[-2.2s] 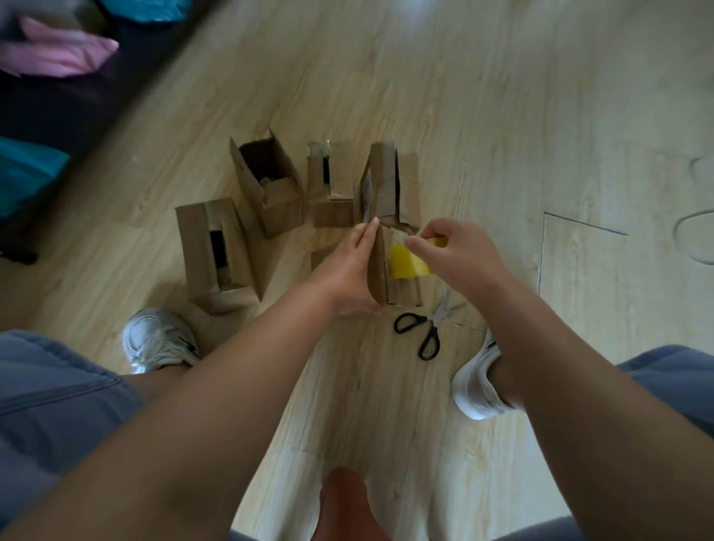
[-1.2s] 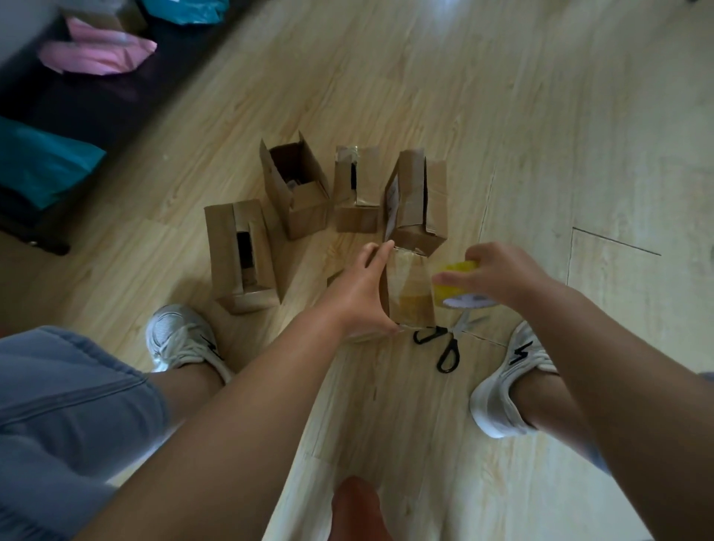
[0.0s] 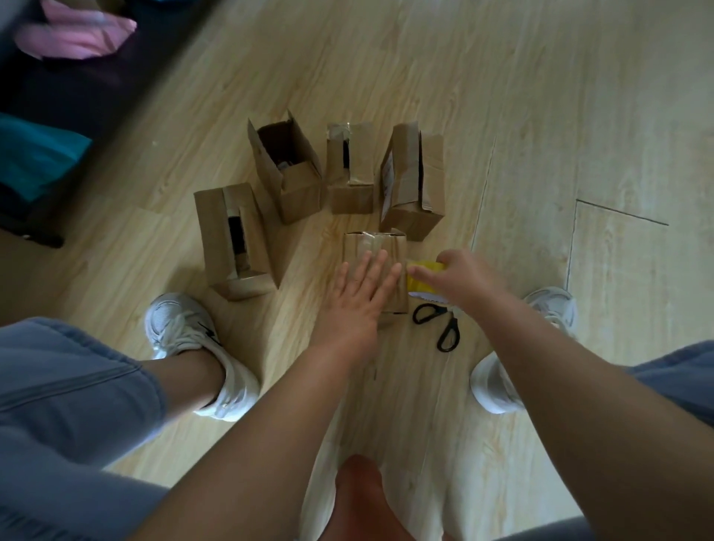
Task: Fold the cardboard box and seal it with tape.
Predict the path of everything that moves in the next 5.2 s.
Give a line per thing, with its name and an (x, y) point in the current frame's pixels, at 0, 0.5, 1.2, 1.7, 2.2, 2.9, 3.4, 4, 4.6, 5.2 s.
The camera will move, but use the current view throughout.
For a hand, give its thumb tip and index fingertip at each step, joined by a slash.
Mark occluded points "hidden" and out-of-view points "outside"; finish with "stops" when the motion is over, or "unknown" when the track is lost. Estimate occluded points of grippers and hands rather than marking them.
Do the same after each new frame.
closed cardboard box with shipping label: (375, 271) (370, 264) (362, 264) (362, 262) (361, 264) (356, 263) (369, 302) (375, 302) (363, 269) (364, 267)
yellow tape roll: (426, 280) (424, 287) (405, 307) (412, 266) (419, 301) (398, 286) (398, 298) (431, 320) (433, 297) (429, 305)
left hand: (368, 312)/(392, 256) (386, 307)/(400, 234) (375, 309)/(342, 242) (370, 273)/(346, 225) (352, 278)/(328, 233) (336, 256)/(330, 216) (328, 287)/(343, 244) (353, 298)/(350, 261) (330, 262)/(333, 230) (333, 264)/(333, 231)
right hand: (408, 261)/(432, 265) (402, 268)/(430, 288) (386, 284)/(405, 305) (410, 243)/(411, 263) (395, 272)/(419, 300) (387, 271)/(396, 289) (377, 275)/(390, 296) (398, 293)/(434, 319) (407, 274)/(436, 298) (412, 287)/(440, 312)

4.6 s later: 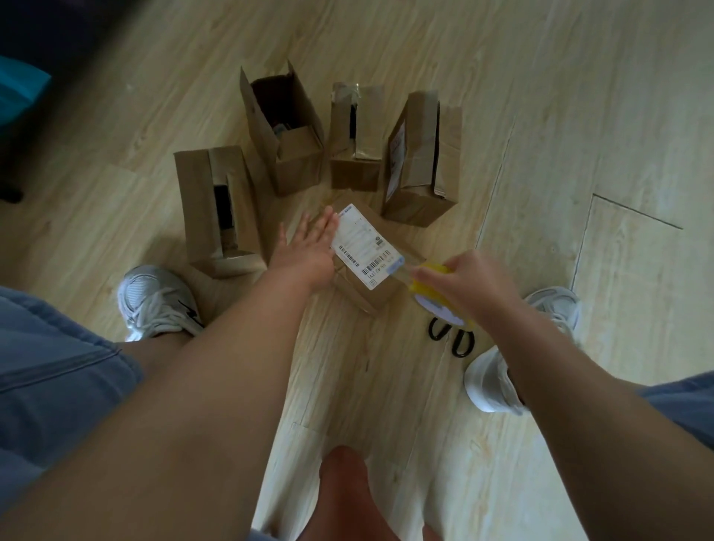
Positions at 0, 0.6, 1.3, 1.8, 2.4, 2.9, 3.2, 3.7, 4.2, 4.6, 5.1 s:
closed cardboard box with shipping label: (363, 254) (363, 252) (363, 253) (364, 252) (364, 244) (367, 249) (366, 244) (370, 232) (362, 253) (357, 240) (357, 221)
yellow tape roll: (440, 294) (431, 299) (427, 303) (430, 304) (429, 302) (424, 310) (428, 311) (419, 308) (422, 291) (397, 242) (415, 245)
left hand: (327, 245)/(332, 209) (330, 247)/(333, 210) (357, 268)/(355, 229) (376, 303)/(390, 253) (370, 308)/(421, 242) (394, 318)/(381, 260) (381, 300)/(371, 258) (354, 284)/(361, 245) (342, 260)/(349, 243) (342, 227)/(342, 210) (327, 210)/(329, 195)
right hand: (413, 268)/(442, 297) (415, 279)/(442, 309) (412, 285)/(438, 314) (416, 287)/(442, 313) (409, 310)/(431, 296) (415, 285)/(435, 255) (417, 287)/(425, 250) (411, 273)/(413, 256) (389, 241)/(405, 247) (357, 190)/(388, 171) (390, 204)/(422, 222)

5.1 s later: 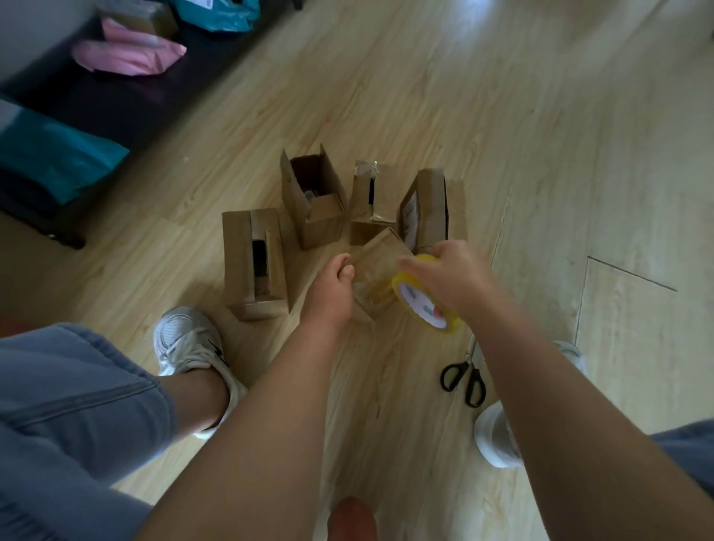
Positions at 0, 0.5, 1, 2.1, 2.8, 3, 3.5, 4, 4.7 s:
closed cardboard box with shipping label: (374, 273) (384, 276) (380, 263) (361, 279) (362, 304) stops
yellow tape roll: (425, 294) (431, 324) (413, 301) (410, 278) stops
black-handled scissors: (466, 371) (466, 371) (466, 371) (466, 371) (466, 371) (466, 371) (472, 361) (444, 339) (450, 333)
left hand: (349, 263)/(350, 250) (353, 264)/(355, 254) (364, 270)/(373, 231) (384, 291)/(376, 253) (375, 299)/(362, 260) (377, 295)/(360, 264) (377, 293)/(360, 261) (377, 293)/(361, 259) (374, 289)/(361, 254)
right hand: (404, 260)/(430, 276) (412, 296)/(432, 319) (394, 275)/(410, 278) (398, 267)/(418, 258) (386, 277)/(421, 244) (428, 277)/(441, 270) (462, 371)/(467, 384) (445, 360)/(456, 358) (426, 341)/(440, 354)

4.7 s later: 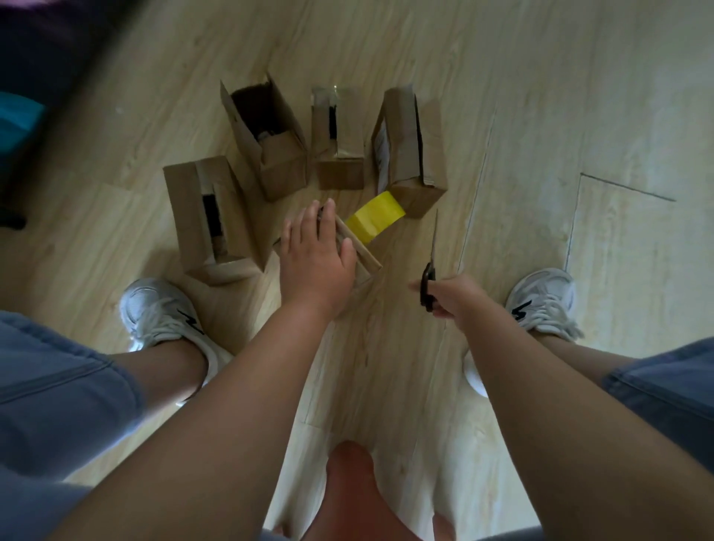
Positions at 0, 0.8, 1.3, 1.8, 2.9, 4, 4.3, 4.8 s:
closed cardboard box with shipping label: (330, 254) (336, 275) (334, 267) stops
yellow tape roll: (375, 216) (375, 216) (375, 216) (376, 214) (382, 200) (419, 214) (421, 211) (409, 225)
black-handled scissors: (430, 273) (421, 291) (396, 269) (396, 264) (433, 279) (428, 294) stops
left hand: (342, 235)/(324, 198) (348, 238)/(319, 198) (347, 208)/(330, 202) (365, 208)/(363, 209) (376, 192)/(373, 189) (400, 202)/(384, 168) (395, 205)/(384, 206) (376, 182)/(376, 190)
right hand: (407, 284)/(423, 296) (404, 288)/(419, 310) (375, 269)/(391, 288) (374, 268)/(407, 296) (436, 295)/(451, 308) (428, 235)/(438, 194) (426, 235)/(442, 195) (397, 232)/(417, 213)

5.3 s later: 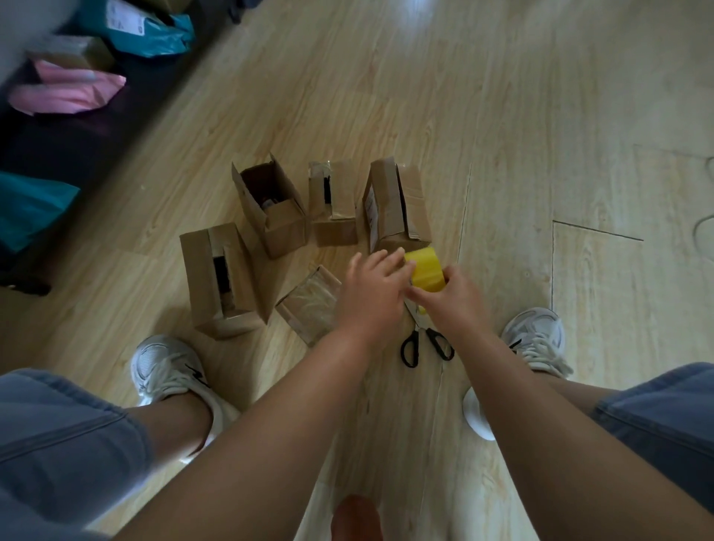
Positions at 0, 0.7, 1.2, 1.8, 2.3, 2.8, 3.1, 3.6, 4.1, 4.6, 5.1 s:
closed cardboard box with shipping label: (318, 307) (318, 307) (318, 311) (317, 324) (325, 304) (332, 314) (333, 311) (337, 311) (331, 299) (327, 284) (325, 271)
yellow tape roll: (423, 272) (431, 308) (395, 325) stops
left hand: (402, 280)/(414, 252) (305, 273)/(305, 251) (295, 293)/(269, 283) (313, 294)/(298, 288) (318, 291)/(311, 285) (330, 347)/(326, 326) (322, 338)/(316, 335) (336, 327)/(325, 347) (312, 319)/(318, 326) (317, 268)/(322, 284) (328, 281)/(305, 277)
right hand: (401, 282)/(425, 277) (433, 331)/(434, 329) (357, 278)/(353, 269) (354, 294)/(376, 335) (370, 314)/(365, 316) (366, 342)/(371, 329) (371, 339)/(373, 298) (348, 320)/(376, 306) (363, 324)/(377, 308) (381, 284)/(372, 292) (381, 302)/(373, 277)

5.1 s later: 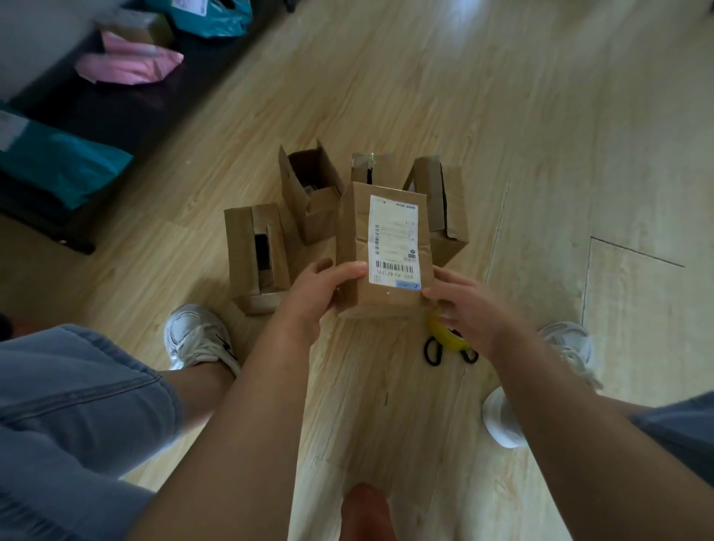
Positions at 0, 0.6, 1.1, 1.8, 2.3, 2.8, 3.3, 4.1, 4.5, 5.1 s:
closed cardboard box with shipping label: (385, 251) (385, 271) (401, 261) (406, 260) (397, 237) (377, 250) (379, 274) (378, 262) (380, 273) (385, 263)
left hand: (374, 266)/(344, 262) (369, 319)/(341, 265) (387, 312)/(352, 241) (351, 249)/(356, 272) (356, 223)/(367, 255) (356, 228)/(368, 260) (339, 259)/(369, 292) (357, 239)/(375, 270) (336, 236)/(371, 276) (359, 267)/(358, 269)
right hand: (420, 294)/(412, 269) (421, 261)/(427, 259) (411, 248)/(447, 242) (459, 239)/(444, 257) (417, 232)/(399, 253) (405, 244)/(391, 262) (410, 255)/(400, 283) (413, 254)/(402, 275) (404, 273)/(400, 268) (415, 259)/(409, 258)

